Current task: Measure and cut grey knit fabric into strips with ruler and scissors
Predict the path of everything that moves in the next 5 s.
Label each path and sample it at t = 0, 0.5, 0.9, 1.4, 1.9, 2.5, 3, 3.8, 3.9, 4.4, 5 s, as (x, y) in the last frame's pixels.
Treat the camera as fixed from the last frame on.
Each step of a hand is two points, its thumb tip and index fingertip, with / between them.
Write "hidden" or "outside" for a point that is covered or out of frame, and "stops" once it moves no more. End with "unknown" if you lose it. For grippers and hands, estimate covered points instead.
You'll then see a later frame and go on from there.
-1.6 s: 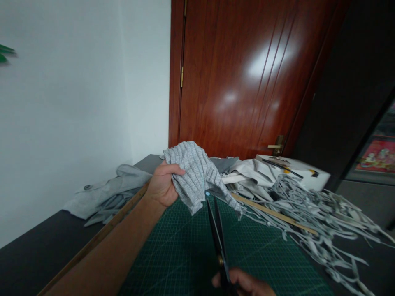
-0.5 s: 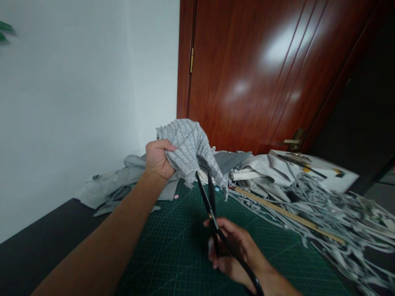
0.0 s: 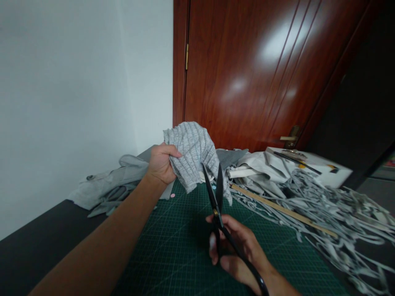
grey ribbed knit fabric: (190, 150) (191, 150) (194, 155) (196, 155) (195, 153) (194, 153) (195, 151) (199, 154) (199, 154) (197, 152) (198, 151)
left hand: (182, 155)/(189, 123) (182, 149)/(187, 122) (185, 158)/(191, 128) (185, 161)/(193, 134) (186, 165)/(196, 136) (187, 162)/(195, 133) (195, 161)/(195, 134) (199, 170)/(202, 138) stops
right hand: (216, 272)/(206, 224) (212, 276)/(201, 229) (220, 274)/(211, 222) (216, 273)/(206, 225) (216, 268)/(210, 233) (218, 261)/(211, 238) (214, 254)/(210, 238) (215, 266)/(212, 233) (215, 262)/(213, 233) (211, 258)/(210, 238) (211, 260)/(211, 234)

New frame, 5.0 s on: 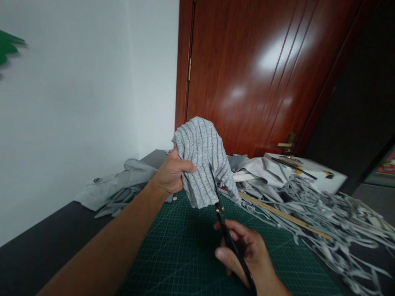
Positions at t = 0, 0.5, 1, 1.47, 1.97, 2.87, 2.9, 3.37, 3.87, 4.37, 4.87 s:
grey ribbed knit fabric: (201, 156) (205, 160) (208, 162) (209, 162) (208, 162) (211, 162) (210, 162) (211, 164) (211, 164) (216, 168) (218, 169)
black tailor scissors: (220, 214) (222, 214) (225, 214) (226, 214) (226, 216) (229, 219) (229, 219) (230, 221) (231, 221) (231, 207) (231, 205)
left hand: (201, 171)/(203, 144) (206, 174)/(207, 150) (209, 177)/(210, 152) (210, 177)/(209, 153) (212, 176)/(210, 149) (221, 174)/(213, 152) (221, 174)/(213, 152) (223, 177)/(217, 155) (222, 176)/(216, 155) (228, 184)/(222, 169) (227, 184)/(223, 171)
right hand: (212, 254)/(212, 233) (220, 256)/(215, 231) (220, 253)/(218, 229) (219, 253)/(218, 229) (215, 248)/(216, 230) (223, 250)/(220, 226) (223, 249)/(220, 225) (222, 241)/(222, 222) (217, 241)/(220, 231) (225, 240)/(224, 218) (224, 238)/(225, 223)

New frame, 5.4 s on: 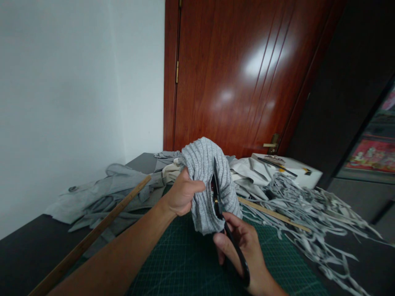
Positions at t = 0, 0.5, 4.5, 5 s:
grey ribbed knit fabric: (204, 173) (204, 174) (204, 190) (206, 197)
right hand: (212, 234)/(213, 227) (209, 234)/(211, 225) (209, 233)/(209, 222) (211, 236)/(212, 218)

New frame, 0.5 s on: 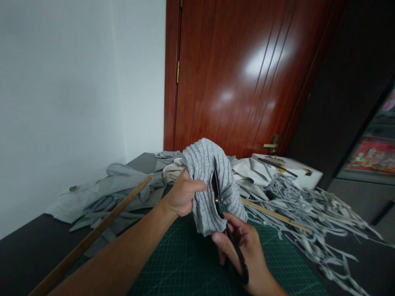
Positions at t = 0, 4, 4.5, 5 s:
grey ribbed knit fabric: (204, 173) (205, 190) (207, 196) hidden

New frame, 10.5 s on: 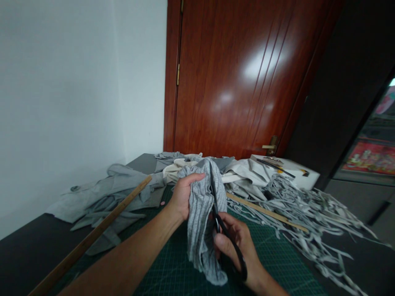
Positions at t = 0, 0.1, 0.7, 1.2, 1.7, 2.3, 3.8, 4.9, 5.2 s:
grey ribbed knit fabric: hidden (200, 207) (201, 210) (202, 210) (201, 210) (201, 210) (202, 214) (201, 217) (201, 218)
black tailor scissors: (217, 214) (217, 214) (215, 219) (216, 220) (216, 219) (215, 219) (217, 211) (221, 205) (222, 204)
right hand: (213, 240)/(209, 224) (214, 240)/(208, 225) (213, 241)/(205, 232) (210, 233)/(205, 232) (206, 237)/(205, 235) (203, 239)/(202, 231) (206, 231)/(207, 223) (211, 225)/(213, 223) (211, 225)/(213, 221)

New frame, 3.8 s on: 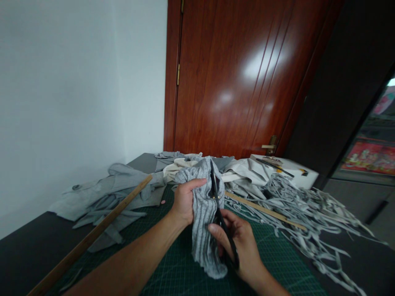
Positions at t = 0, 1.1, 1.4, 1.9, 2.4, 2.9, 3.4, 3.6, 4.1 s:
grey ribbed knit fabric: (202, 212) (201, 215) (201, 215) (163, 213) (151, 237) (158, 243) (162, 241) (159, 244) outside
black tailor scissors: (217, 207) (221, 202) (222, 201) (250, 186) (256, 205) (256, 206) (260, 212) (265, 219) (265, 219)
grey knit fabric offcut: hidden hidden hidden (215, 225) (215, 225) (215, 225) (215, 225) (261, 189) (277, 205)
left hand: (207, 182)/(209, 177) (207, 187)/(210, 178) (206, 188)/(214, 173) (183, 184)/(194, 176) (178, 216)/(185, 217) (181, 226)/(182, 233) (181, 227)/(181, 231) (181, 227)/(182, 227) outside/(192, 294)
right hand: (206, 228)/(207, 221) (211, 222)/(213, 220) (211, 223)/(213, 218) (248, 201)/(250, 190) (275, 223)/(264, 209) (273, 222)/(260, 210) (224, 206)/(226, 209) (264, 167)/(268, 172) (192, 292)/(177, 249)

